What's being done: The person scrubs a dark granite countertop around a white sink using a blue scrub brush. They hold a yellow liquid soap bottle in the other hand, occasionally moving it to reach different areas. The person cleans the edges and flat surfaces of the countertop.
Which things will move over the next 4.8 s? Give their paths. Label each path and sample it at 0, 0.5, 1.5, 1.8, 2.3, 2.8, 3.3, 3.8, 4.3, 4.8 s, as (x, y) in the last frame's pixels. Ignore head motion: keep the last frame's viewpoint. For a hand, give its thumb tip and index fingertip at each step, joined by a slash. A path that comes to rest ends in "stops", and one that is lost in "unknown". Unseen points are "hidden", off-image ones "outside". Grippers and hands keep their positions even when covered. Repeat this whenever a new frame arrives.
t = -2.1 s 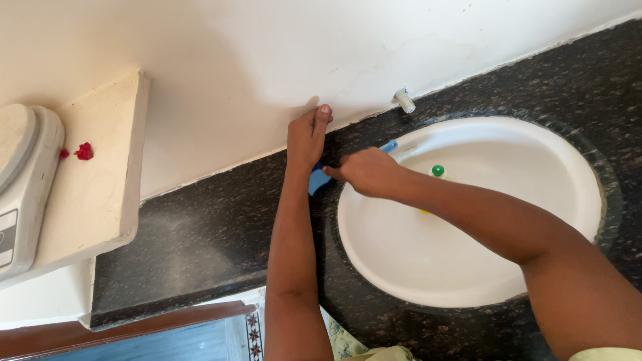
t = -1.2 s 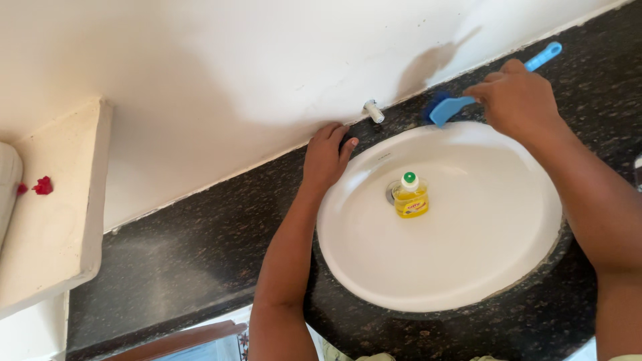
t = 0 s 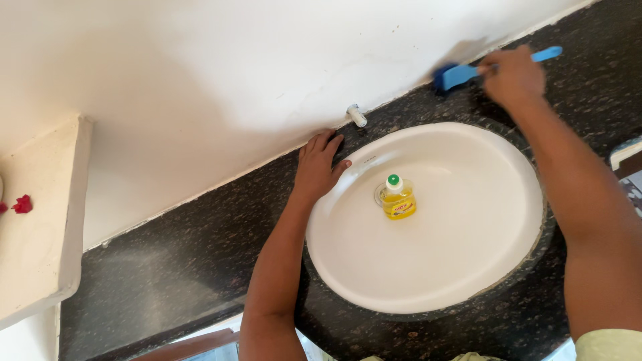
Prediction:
blue scrub brush: (483, 69) (462, 99) (526, 69) (542, 85) (543, 102) (560, 102) (587, 175) (459, 104) (485, 73) (436, 115)
left hand: (349, 164)/(339, 137) (348, 165)/(347, 136) (348, 173)/(350, 137) (348, 173)/(352, 137) (348, 173)/(353, 138) (348, 172)/(352, 138) (347, 174)/(349, 143) (356, 139)/(342, 125) (348, 131)/(341, 126) (367, 141)/(362, 122)
right hand: (485, 74)/(485, 71) (461, 98)/(464, 99) (522, 74)/(526, 74) (539, 90)/(542, 89) (542, 105)/(546, 103) (550, 101)/(555, 102) (597, 181)/(588, 169) (472, 116)/(448, 105) (487, 78)/(479, 74) (456, 132)/(438, 108)

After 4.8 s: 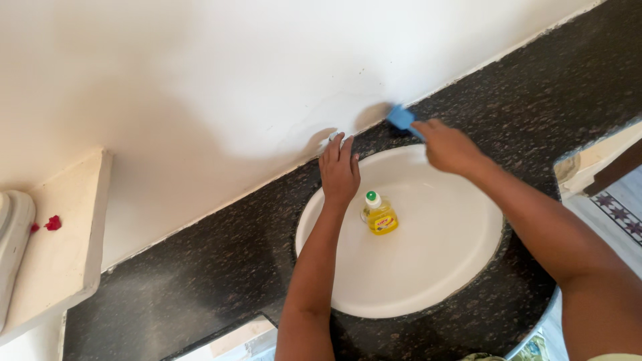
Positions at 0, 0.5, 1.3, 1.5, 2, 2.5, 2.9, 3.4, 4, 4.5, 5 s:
blue scrub brush: (414, 129) (486, 92) (493, 92) (433, 118) (477, 98) (383, 153) (474, 94) (409, 138) (382, 149) (449, 106) (436, 115)
left hand: (354, 155)/(348, 138) (351, 156)/(345, 137) (348, 152)/(345, 139) (346, 150)/(346, 138) (344, 149)/(345, 138) (347, 146)/(347, 138) (346, 148)/(345, 136) stops
right hand: (432, 144)/(415, 123) (480, 108)/(482, 89) (492, 103)/(493, 92) (442, 130)/(441, 116) (480, 111)/(480, 97) (403, 160)/(395, 147) (472, 110)/(476, 98) (425, 147)/(419, 135) (399, 161)/(392, 146) (451, 124)/(453, 109) (445, 127)/(443, 113)

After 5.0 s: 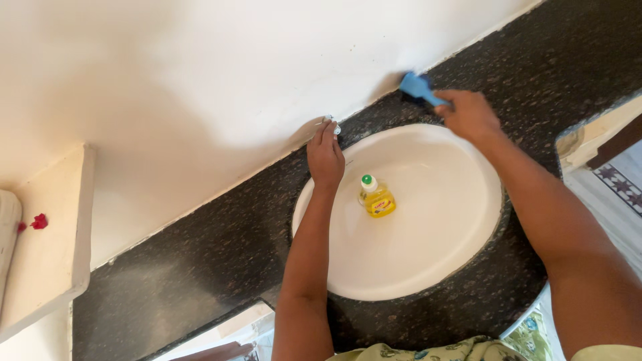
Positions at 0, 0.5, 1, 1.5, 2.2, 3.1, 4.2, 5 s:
blue scrub brush: (427, 96) (373, 134) (468, 92) (484, 106) (474, 153) (465, 143) (492, 145) (408, 114)
left hand: (332, 135)/(334, 123) (337, 135)/(335, 121) (346, 137)/(347, 126) (354, 156)/(350, 158) (370, 205)/(368, 174) (373, 207)/(372, 183) stops
right hand: (437, 109)/(435, 94) (389, 145)/(383, 130) (467, 104)/(469, 90) (478, 119)/(482, 104) (480, 172)/(484, 152) (484, 158)/(474, 146) (505, 164)/(508, 149) (430, 121)/(423, 109)

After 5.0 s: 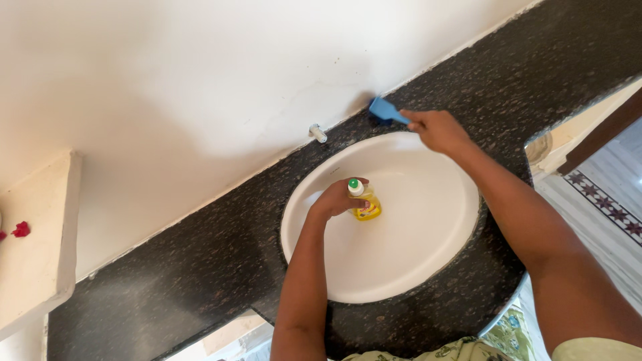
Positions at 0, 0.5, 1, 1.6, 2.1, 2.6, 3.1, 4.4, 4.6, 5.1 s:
blue scrub brush: (396, 116) (488, 107) (491, 157) (497, 164) (469, 97) (440, 87) (511, 40) (502, 76) (454, 112) (482, 106)
yellow liquid soap bottle: (364, 202) (365, 198) (379, 192) (398, 156) (381, 85) (362, 100) (359, 95) (400, 100) (388, 104) (386, 104)
left hand: (368, 207)/(366, 184) (367, 208)/(364, 184) (383, 203)/(380, 188) (396, 180)/(385, 148) (369, 113)/(365, 79) (378, 110)/(354, 91) (374, 104)/(353, 92) (385, 117)/(385, 93) (374, 116)/(386, 93) (371, 117)/(373, 93)
right hand: (417, 123)/(411, 112) (488, 131)/(485, 115) (519, 164)/(510, 149) (517, 178)/(510, 159) (468, 112)/(464, 98) (448, 98)/(445, 89) (512, 52)/(511, 42) (504, 87)/(507, 77) (468, 122)/(471, 110) (489, 124)/(491, 112)

